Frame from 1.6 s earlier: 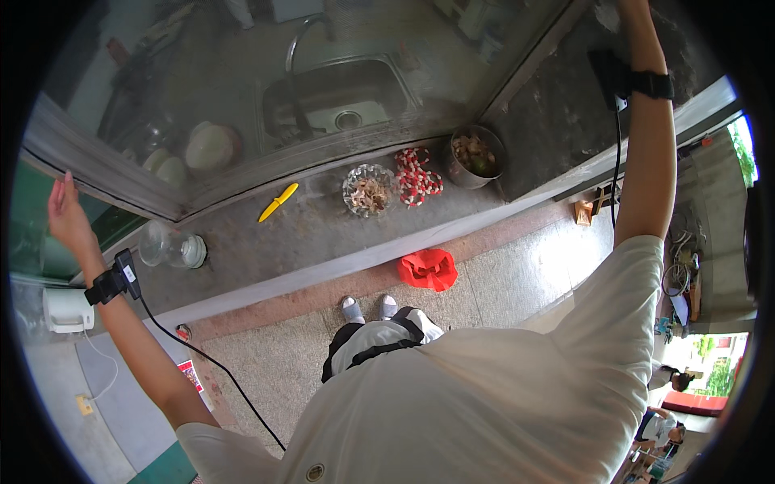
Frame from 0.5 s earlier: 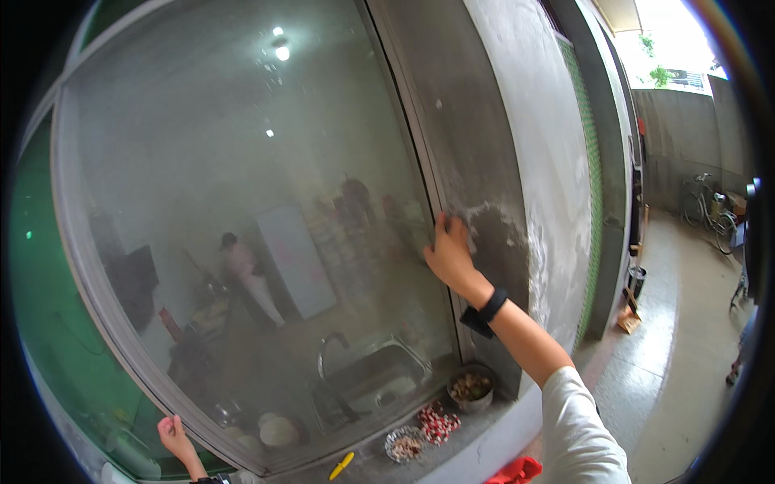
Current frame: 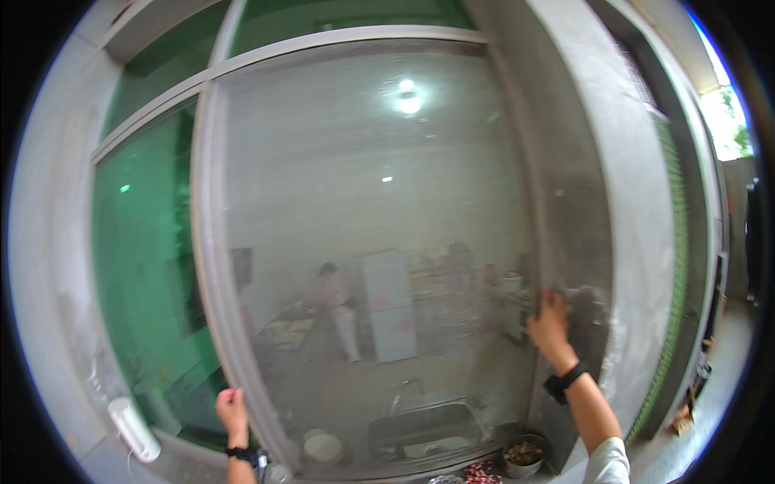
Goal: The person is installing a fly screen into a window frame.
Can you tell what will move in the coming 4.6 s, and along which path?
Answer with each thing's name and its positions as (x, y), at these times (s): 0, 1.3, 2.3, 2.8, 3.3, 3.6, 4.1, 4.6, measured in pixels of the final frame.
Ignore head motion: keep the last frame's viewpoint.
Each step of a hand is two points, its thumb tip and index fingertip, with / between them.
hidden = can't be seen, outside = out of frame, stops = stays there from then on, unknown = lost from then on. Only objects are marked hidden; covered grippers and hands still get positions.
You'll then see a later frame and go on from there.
framed mesh fly screen: (375, 248) (370, 383) (501, 380) hidden hidden hidden hidden hidden
left hand: (238, 388)/(235, 391) (208, 361)/(213, 359) unknown
right hand: (537, 314)/(549, 287) (574, 258)/(567, 254) unknown

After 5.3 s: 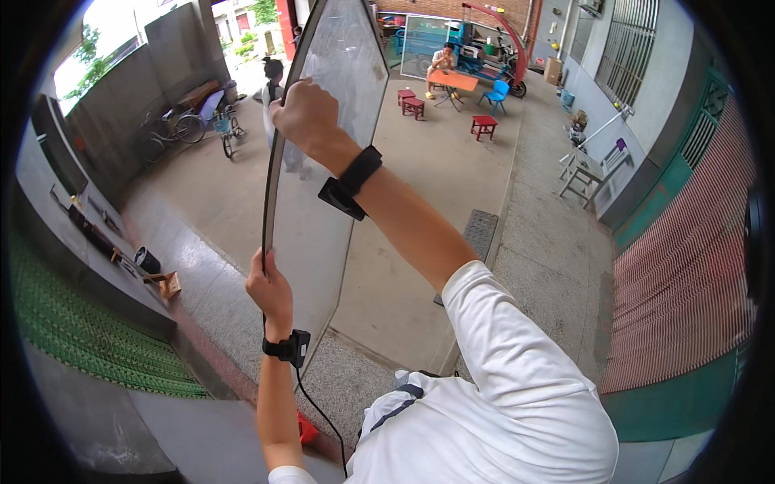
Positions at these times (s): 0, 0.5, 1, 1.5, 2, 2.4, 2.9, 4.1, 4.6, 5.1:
framed mesh fly screen: (325, 169) (319, 176) (332, 176) (298, 232) (257, 243) (252, 274) (256, 279) (252, 295) (185, 199) (200, 189)
left hand: (270, 249)/(269, 245) (295, 259)/(295, 253) (383, 294)/(363, 276) (376, 310)/(359, 296) (367, 334)/(344, 327) (365, 339)/(342, 335) (301, 370)/(299, 371) (178, 354)/(182, 347) (76, 295)/(76, 279) (83, 302)/(89, 280)
right hand: (276, 100)/(311, 84) (250, 120)/(274, 107) (345, 167)/(349, 130) (344, 234)/(335, 199) (323, 297)/(310, 280) (317, 312)/(303, 294) (344, 290)/(344, 282) (349, 239)/(353, 240) (383, 47)/(381, 53) outside

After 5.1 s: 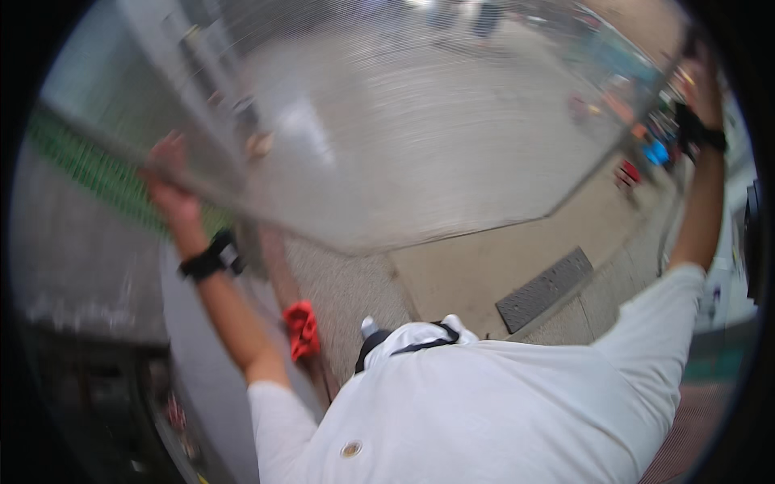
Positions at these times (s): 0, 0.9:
framed mesh fly screen: (375, 103) (464, 68)
left hand: (141, 166)/(159, 140) (84, 132)/(102, 113)

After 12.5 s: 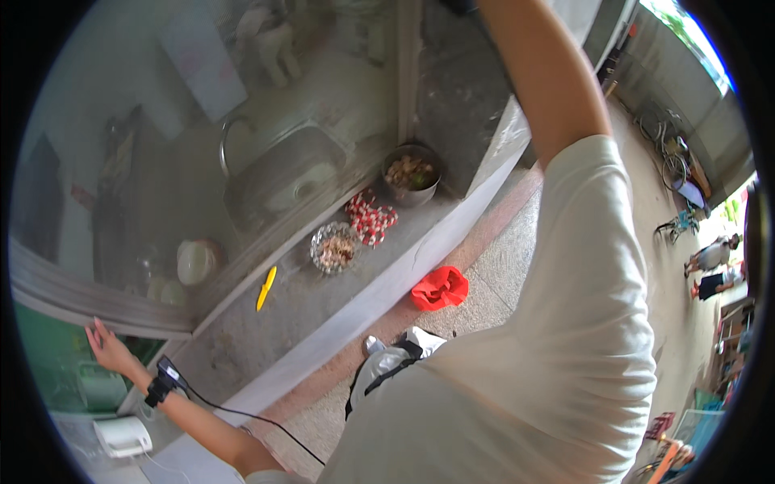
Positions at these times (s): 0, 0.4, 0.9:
framed mesh fly screen: (206, 121) outside hidden

